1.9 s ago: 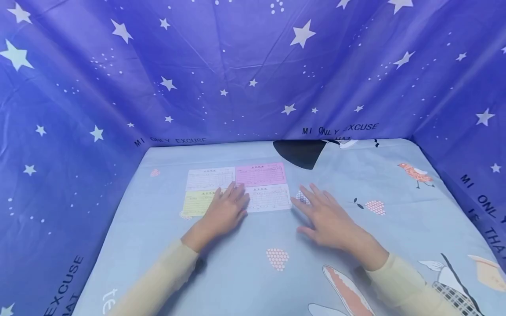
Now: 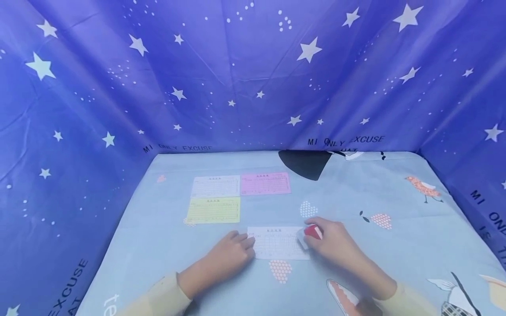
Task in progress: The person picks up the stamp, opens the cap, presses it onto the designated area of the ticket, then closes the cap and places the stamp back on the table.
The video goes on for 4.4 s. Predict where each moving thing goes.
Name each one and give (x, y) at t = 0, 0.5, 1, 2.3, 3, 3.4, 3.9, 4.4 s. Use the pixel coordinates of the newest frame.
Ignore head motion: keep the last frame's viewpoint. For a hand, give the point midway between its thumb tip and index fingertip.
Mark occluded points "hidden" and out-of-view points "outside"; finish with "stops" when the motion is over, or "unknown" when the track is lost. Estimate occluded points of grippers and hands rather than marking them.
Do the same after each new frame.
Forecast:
red stamp: (311, 233) (292, 225) (293, 227) (295, 225) (350, 228) (354, 229) (325, 231) (304, 244)
pale stamp cap: (301, 237) (276, 228) (278, 227) (262, 228) (184, 247) (181, 250) stops
left hand: (254, 256) (280, 231) (283, 231) (269, 228) (188, 242) (179, 243) (232, 244) (265, 242)
right hand: (310, 230) (290, 226) (288, 230) (296, 224) (349, 224) (353, 224) (326, 231) (308, 244)

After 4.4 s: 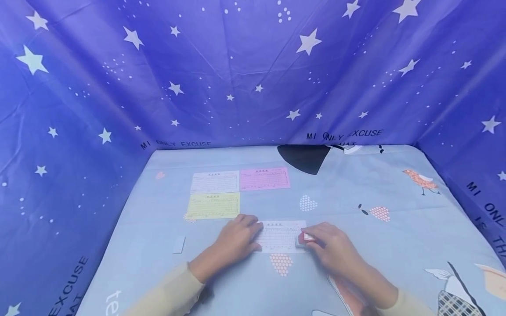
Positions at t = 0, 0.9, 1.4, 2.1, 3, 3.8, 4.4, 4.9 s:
red stamp: (304, 239) (303, 243) (302, 243) (303, 244) (303, 244) (303, 246) (303, 241) (326, 229)
right hand: (308, 239) (304, 245) (304, 245) (303, 246) (303, 247) (303, 249) (303, 244) (328, 229)

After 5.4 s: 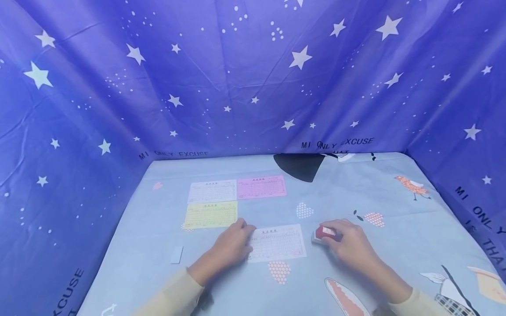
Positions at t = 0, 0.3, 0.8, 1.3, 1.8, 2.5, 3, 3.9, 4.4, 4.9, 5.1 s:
red stamp: (323, 233) (325, 234) (329, 237) (328, 238) (331, 239) (323, 236) (324, 239) (315, 241) (307, 251) (304, 258) (303, 259)
white paper ticket: (276, 243) (276, 242) (302, 207) (321, 190) stops
pink paper ticket: (261, 187) (261, 187) (261, 187) (261, 187) (261, 187) (261, 187) (263, 185) (266, 236) (272, 251) stops
left hand: (256, 239) (256, 233) (282, 200) (305, 180) (279, 178) (244, 183) (246, 180) (245, 229) (253, 242) (257, 250) (258, 251)
right hand: (327, 234) (328, 235) (331, 239) (328, 240) (331, 241) (324, 239) (324, 241) (315, 242) (305, 255) (303, 263) (302, 263)

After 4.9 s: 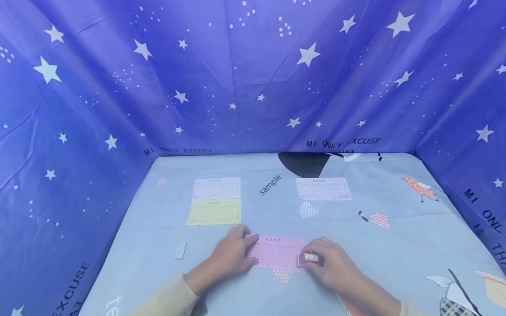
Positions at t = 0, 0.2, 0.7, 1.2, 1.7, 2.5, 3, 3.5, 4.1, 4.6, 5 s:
red stamp: (308, 258) (307, 259) (305, 256) (304, 257) (304, 256) (304, 257) (302, 257) (314, 249) (333, 245) (336, 246) (336, 249)
pink paper ticket: (276, 252) (276, 252) (276, 252) (276, 252) (276, 252) (276, 252) (276, 252) (276, 252) (290, 241) (289, 238) (316, 221)
left hand: (261, 249) (261, 249) (263, 251) (263, 250) (263, 250) (263, 249) (263, 249) (265, 250) (273, 238) (272, 230) (297, 217)
right hand: (307, 263) (306, 263) (305, 260) (304, 262) (303, 261) (304, 261) (303, 260) (316, 252) (336, 248) (340, 248) (339, 251)

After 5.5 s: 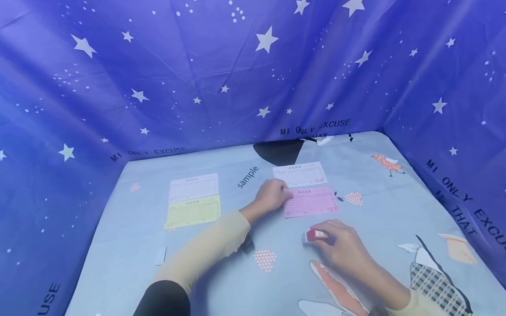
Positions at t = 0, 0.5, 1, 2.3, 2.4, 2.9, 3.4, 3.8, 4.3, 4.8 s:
red stamp: (315, 235) (313, 236) (310, 235) (302, 234) (302, 235) (300, 235) (298, 235) (295, 236) (292, 239) (289, 246)
white paper ticket: (194, 187) (194, 187) (194, 187) (194, 187) (194, 186) (197, 181) (215, 189) (253, 228) (262, 244) (262, 244)
left hand: (294, 196) (288, 196) (268, 191) (173, 185) (171, 185) (174, 176) (190, 191) (227, 222) (237, 234) (238, 244)
right hand: (317, 238) (316, 238) (313, 238) (305, 237) (304, 237) (303, 237) (300, 237) (297, 238) (294, 241) (289, 244)

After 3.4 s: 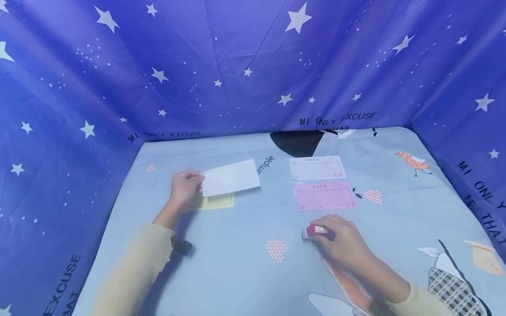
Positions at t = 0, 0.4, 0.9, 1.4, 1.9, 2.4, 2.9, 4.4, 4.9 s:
red stamp: (315, 231) (312, 231) (308, 234) (305, 241) (305, 244) (303, 244) (303, 244) (302, 247) (303, 248)
white paper ticket: (231, 177) (267, 219) (276, 236) stops
left hand: (205, 178) (241, 212) (251, 224) (252, 235) (251, 235) (252, 235) (252, 235) (254, 228) (252, 232)
right hand: (317, 233) (314, 234) (310, 237) (304, 239) (303, 242) (302, 243) (304, 248) stops

